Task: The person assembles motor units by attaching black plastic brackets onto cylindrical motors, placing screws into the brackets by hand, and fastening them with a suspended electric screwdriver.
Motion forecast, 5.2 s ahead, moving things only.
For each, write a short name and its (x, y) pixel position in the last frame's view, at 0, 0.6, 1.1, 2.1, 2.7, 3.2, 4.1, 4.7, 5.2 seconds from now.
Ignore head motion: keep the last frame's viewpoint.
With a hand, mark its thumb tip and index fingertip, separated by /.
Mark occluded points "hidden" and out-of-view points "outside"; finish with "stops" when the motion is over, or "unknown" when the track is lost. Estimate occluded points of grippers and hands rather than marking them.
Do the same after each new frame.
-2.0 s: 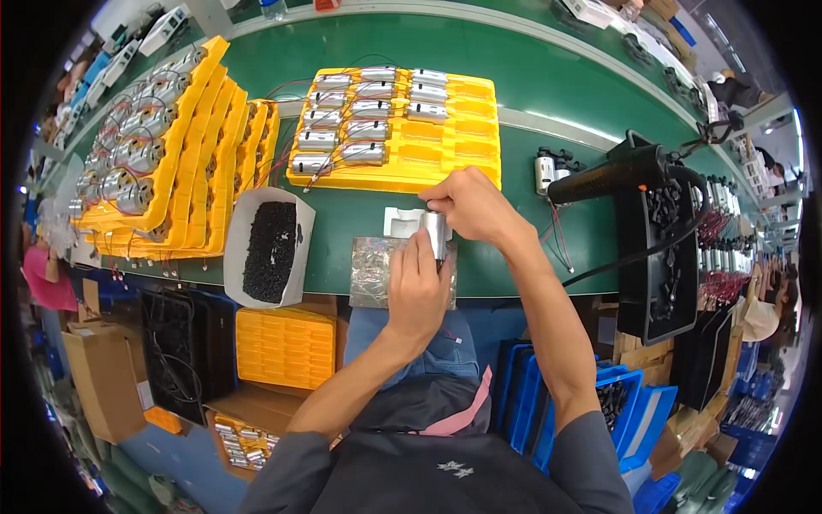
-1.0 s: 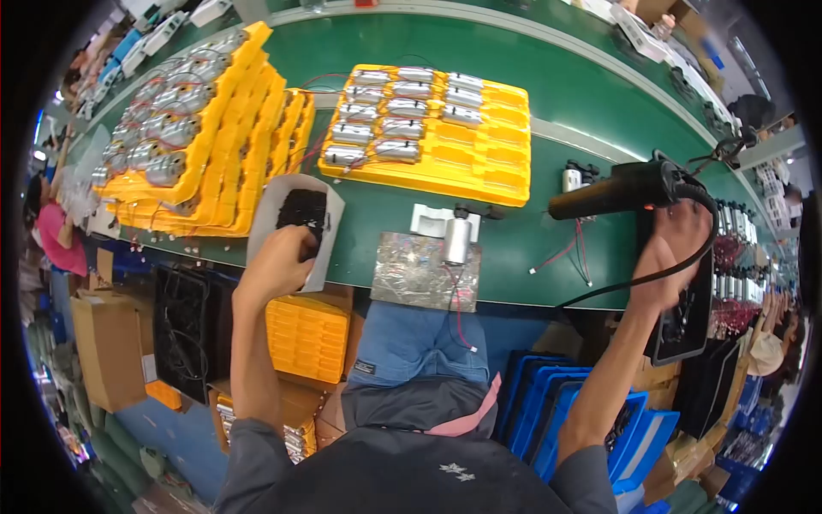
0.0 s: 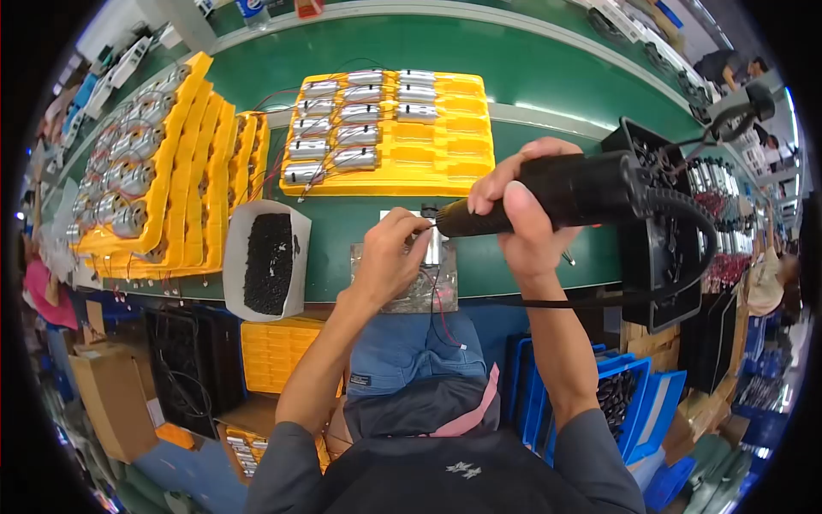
black electric screwdriver: (552, 195) (485, 134) (477, 138) (428, 121) (506, 262) (424, 331) (494, 278) (530, 189) (510, 148)
silver motor with black bracket: (433, 247) (436, 244) (436, 245) (430, 247) (435, 230) (486, 161) (554, 178) (535, 151) (535, 151)
left hand: (429, 235)/(426, 227) (435, 225)/(426, 213) (438, 233)/(425, 217) (437, 269)/(427, 194) (458, 254)/(431, 207) (529, 169)/(506, 138) (573, 203)/(584, 159) (581, 138)/(568, 106) unknown
right hand: (498, 185)/(532, 141) (444, 149)/(465, 116) (440, 150)/(460, 119) (404, 160)/(422, 143) (540, 288)/(567, 246) (539, 388)/(571, 335) (627, 357)/(633, 320) (634, 290)/(640, 237) (684, 289)/(685, 212)

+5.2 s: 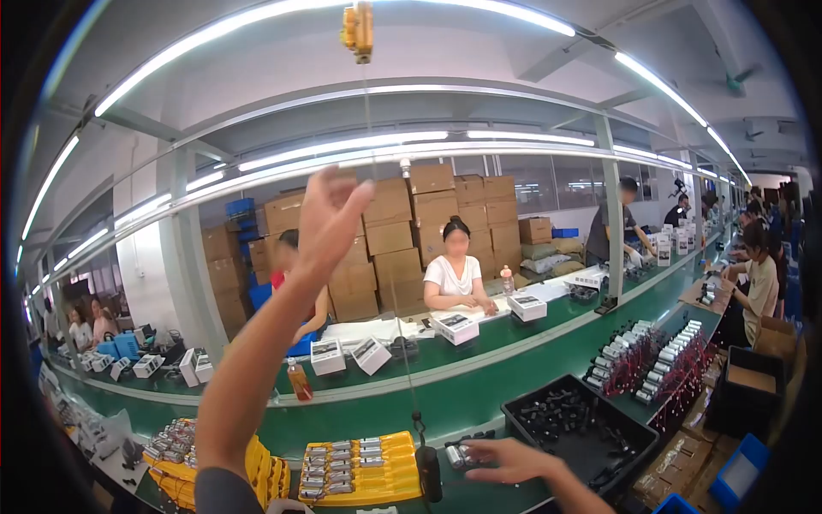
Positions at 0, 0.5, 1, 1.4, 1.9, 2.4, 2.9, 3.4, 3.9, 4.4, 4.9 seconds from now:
silver cylindrical motor: (364, 461) (364, 461) (364, 461) (364, 461) (364, 461) (364, 461) (364, 461) (340, 454) (309, 443) (270, 426) (244, 457)
black plastic bracket: hidden hidden hidden hidden hidden hidden hidden hidden hidden (605, 431) outside
yellow spring tool balancer: (358, 31) (358, 25) (341, 28) (322, 34) hidden hidden hidden hidden hidden hidden hidden
left hand: (367, 186)/(336, 170) (377, 32)/(326, 50) (354, 17)/(318, 30) (327, 20)/(297, 31) unknown
right hand: (471, 475)/(466, 445) outside outside outside unknown

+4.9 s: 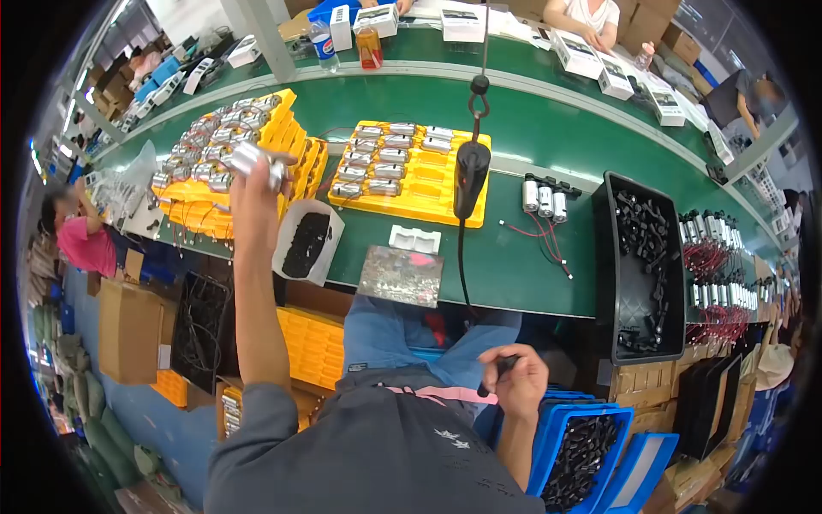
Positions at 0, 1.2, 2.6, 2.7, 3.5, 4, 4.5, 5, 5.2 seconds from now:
black electric screwdriver: (470, 177) (470, 177) (470, 177) (470, 177) (470, 177) (470, 177) (470, 177) (465, 191) (491, 209)
silver cylindrical motor: (254, 164) (395, 296) (383, 290) (384, 290) (408, 275) (421, 246) stops
black plastic bracket: (496, 373) (416, 284) (404, 284) (406, 283) (425, 256) (426, 242) (428, 228) stops
left hand: (263, 163)/(282, 160) (393, 310)/(395, 275) (375, 300)/(388, 270) (376, 300)/(388, 269) (408, 288)/(397, 264) (431, 263)/(410, 253) (414, 260)/(396, 242) (312, 259)/(307, 251) (312, 257)/(313, 254)
right hand: (526, 365)/(502, 350) (417, 277)/(410, 286) (406, 270)/(403, 289) (407, 269)/(403, 287) (416, 254)/(420, 247) (422, 227)/(423, 222) (427, 249)/(426, 240) (434, 214)/(453, 166) (452, 210)/(475, 184)

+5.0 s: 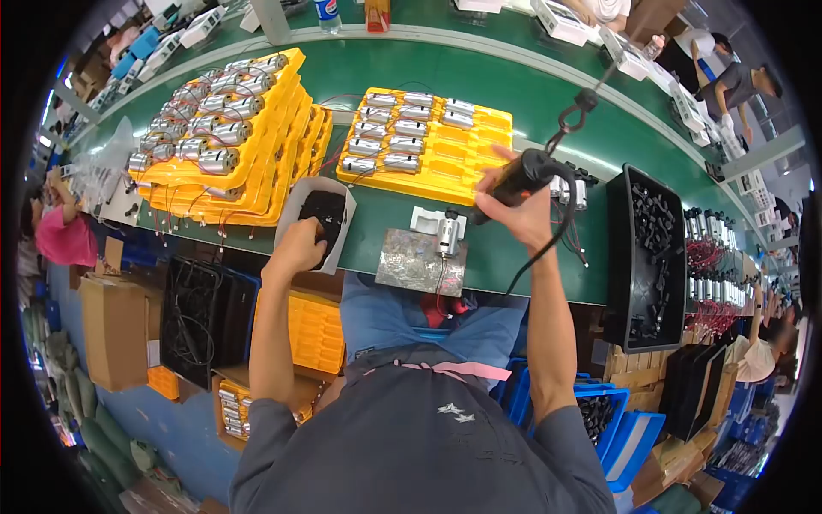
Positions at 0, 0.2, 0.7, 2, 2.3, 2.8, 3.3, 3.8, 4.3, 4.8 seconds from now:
black electric screwdriver: (516, 182) (540, 203) (524, 248) (534, 198) (511, 167) (506, 168) (502, 169) (502, 170) (482, 168) (554, 228)
left hand: (321, 245)/(314, 236) (321, 243)/(322, 239) (353, 219)/(352, 204) (452, 232)/(450, 222) (458, 222)/(456, 210) (462, 230)/(458, 212) (462, 233)/(460, 207) (449, 258)/(453, 200) (452, 254)/(452, 198) (461, 248)/(454, 192)
right hand: (482, 205)/(503, 153) (498, 201)/(528, 175) (492, 243)/(528, 211) (486, 194)/(515, 170) (476, 170)/(494, 150) (471, 171)/(488, 153) (469, 171)/(486, 152) (467, 174)/(482, 150) (450, 175)/(462, 152) (514, 212)/(549, 177)

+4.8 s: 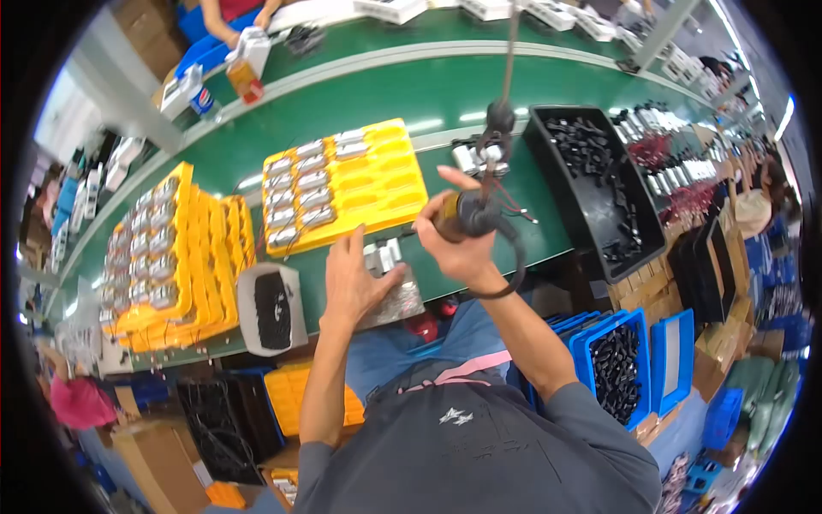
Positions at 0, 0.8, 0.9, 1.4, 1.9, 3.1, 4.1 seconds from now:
black electric screwdriver: (464, 216) (501, 314) (501, 311) (488, 288) (435, 225) (388, 188) (388, 188)
silver cylindrical motor: (389, 256) (479, 144) (494, 148) stops
silver cylindrical motor: (352, 150) (352, 150) (352, 150) (352, 150) hidden (389, 303) (399, 308)
black plastic bracket: (396, 235) (482, 128) (495, 125) (491, 133) stops
left hand: (397, 271)/(365, 225) (492, 154)/(470, 137) (505, 144)/(481, 131) (442, 121)/(407, 111) (360, 139)/(337, 135) (397, 307)/(391, 304) (408, 320)/(408, 305)
right hand: (414, 224)/(430, 175) (481, 339)/(488, 277) (482, 333)/(491, 272) (470, 312)/(469, 251) (440, 255)/(434, 198) (600, 246)/(604, 236) (523, 284)/(517, 265)

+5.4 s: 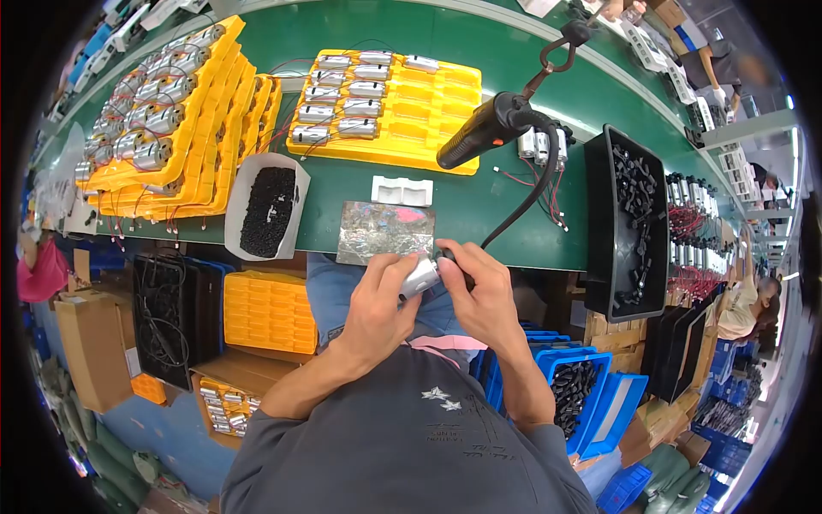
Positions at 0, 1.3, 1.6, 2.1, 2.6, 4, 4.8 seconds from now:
black electric screwdriver: (485, 130) (485, 130) (472, 162) (514, 175) (537, 164) (461, 125) (453, 121)
silver cylindrical motor: (419, 276) (413, 205) (413, 205) (413, 205) (413, 205) (418, 214) (413, 205)
black plastic bracket: (447, 257) (422, 181) (422, 181) (422, 181) (422, 181) hidden hidden
left hand: (413, 290)/(413, 255) (370, 219)/(355, 190) (273, 225)/(269, 210) (270, 208)/(267, 205) (412, 196)/(412, 189) (424, 195)/(420, 179) (415, 229)/(414, 163)
right hand: (442, 266)/(441, 244) (428, 216)/(419, 198) (531, 197)/(564, 149) (465, 173)/(494, 144) (486, 155)/(520, 129) (420, 139)/(440, 112) (409, 142)/(422, 114)

